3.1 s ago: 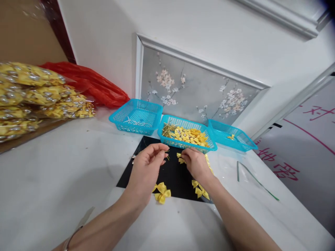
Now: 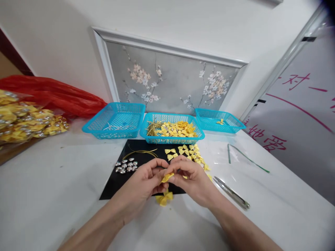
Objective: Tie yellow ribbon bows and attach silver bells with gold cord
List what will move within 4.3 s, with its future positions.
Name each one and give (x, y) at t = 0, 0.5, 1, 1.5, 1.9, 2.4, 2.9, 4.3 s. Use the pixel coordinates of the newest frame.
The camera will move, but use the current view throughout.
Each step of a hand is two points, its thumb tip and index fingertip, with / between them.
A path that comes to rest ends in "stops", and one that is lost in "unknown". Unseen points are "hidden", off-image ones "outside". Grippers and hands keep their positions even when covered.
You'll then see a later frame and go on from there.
yellow ribbon bow: (167, 178) (170, 172) (171, 172) (172, 176) (170, 178) (170, 177) (171, 176) (169, 172)
left hand: (172, 170)/(170, 170) (169, 167)/(168, 166) (170, 169)/(172, 173) (167, 173)/(167, 180) (167, 172)/(165, 179) (169, 171)/(166, 176) (171, 178)/(168, 177) (168, 161)/(166, 163)
right hand: (169, 175)/(166, 175) (173, 170)/(171, 167) (173, 170)/(171, 166) (175, 171)/(177, 174) (175, 175)/(176, 179) (175, 173)/(178, 178) (174, 170)/(173, 173) (171, 166)/(175, 174)

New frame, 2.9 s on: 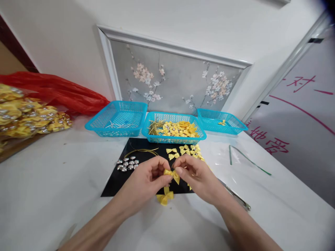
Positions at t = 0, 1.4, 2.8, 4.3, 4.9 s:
yellow ribbon bow: (172, 175) (171, 170) (173, 164) (173, 165) (170, 165)
yellow ribbon bow: (165, 197) (165, 197) (165, 197) (165, 197) (166, 175)
left hand: (172, 176)/(170, 175) (170, 160)/(168, 162) (156, 154)/(158, 154) (156, 167)/(168, 158) (159, 156)/(165, 160)
right hand: (176, 169)/(175, 172) (173, 164)/(176, 173) (182, 159)/(177, 161) (185, 168)/(176, 168) (177, 171)/(173, 177)

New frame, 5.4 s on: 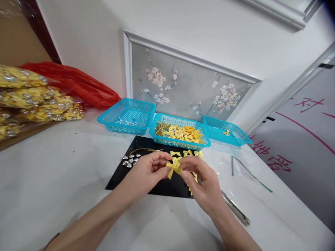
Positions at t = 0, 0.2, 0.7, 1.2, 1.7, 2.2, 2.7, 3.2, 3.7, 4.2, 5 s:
yellow ribbon bow: (174, 167) (176, 171) (176, 177) (175, 177) (176, 175) (177, 172) (178, 174) (177, 171) (174, 179) (175, 182) (178, 178)
left hand: (173, 168)/(174, 161) (174, 172)/(179, 166) (170, 175)/(172, 180) (171, 172)/(171, 178) (175, 173)/(174, 170) (179, 175)/(176, 166) (179, 172)/(178, 169) (177, 169)/(175, 171) (177, 171)/(176, 173) (179, 180)/(178, 173) (178, 169)/(178, 172)
right hand: (182, 172)/(180, 165) (182, 170)/(179, 166) (182, 173)/(180, 178) (181, 173)/(182, 178) (181, 173)/(182, 178) (183, 168)/(182, 167) (181, 168)/(180, 166) (172, 177)/(175, 165) (177, 173)/(177, 171) (174, 177)/(177, 175) (180, 171)/(184, 177)

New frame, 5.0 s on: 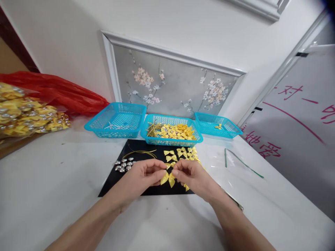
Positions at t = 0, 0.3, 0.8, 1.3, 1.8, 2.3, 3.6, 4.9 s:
yellow ribbon bow: (169, 178) (168, 173) (167, 170) (167, 170) (168, 175) (167, 177) (166, 173) (165, 176)
left hand: (169, 169)/(170, 172) (169, 168)/(165, 175) (166, 164)/(165, 162) (168, 169)/(166, 164) (168, 172)/(168, 170) (168, 172)/(164, 178) (167, 165)/(165, 166) (167, 178)/(170, 170)
right hand: (171, 171)/(176, 177) (171, 165)/(174, 173) (170, 163)/(172, 171) (172, 163)/(171, 164) (171, 168)/(172, 168) (172, 171)/(170, 170) (167, 173)/(167, 168) (169, 173)/(167, 175)

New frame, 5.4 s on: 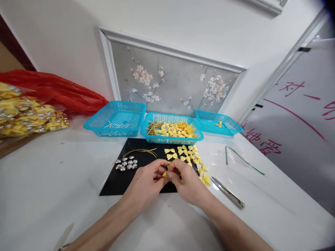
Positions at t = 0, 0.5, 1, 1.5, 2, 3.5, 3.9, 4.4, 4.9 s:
yellow ribbon bow: (165, 174) (168, 175) (168, 169) (169, 173) (168, 175) (167, 173) (167, 174) (174, 166) (174, 172)
left hand: (169, 176)/(173, 170) (172, 180)/(173, 169) (172, 173)/(170, 165) (168, 174)/(166, 177) (171, 172)/(166, 178) (168, 165)/(161, 167) (168, 163)/(166, 164) (159, 152)/(163, 159) (156, 153)/(160, 159)
right hand: (170, 173)/(172, 176) (167, 171)/(171, 176) (168, 169)/(171, 172) (168, 169)/(172, 174) (170, 172)/(170, 176) (169, 167)/(172, 180) (171, 165)/(174, 176) (179, 161)/(184, 172) (184, 162)/(186, 173)

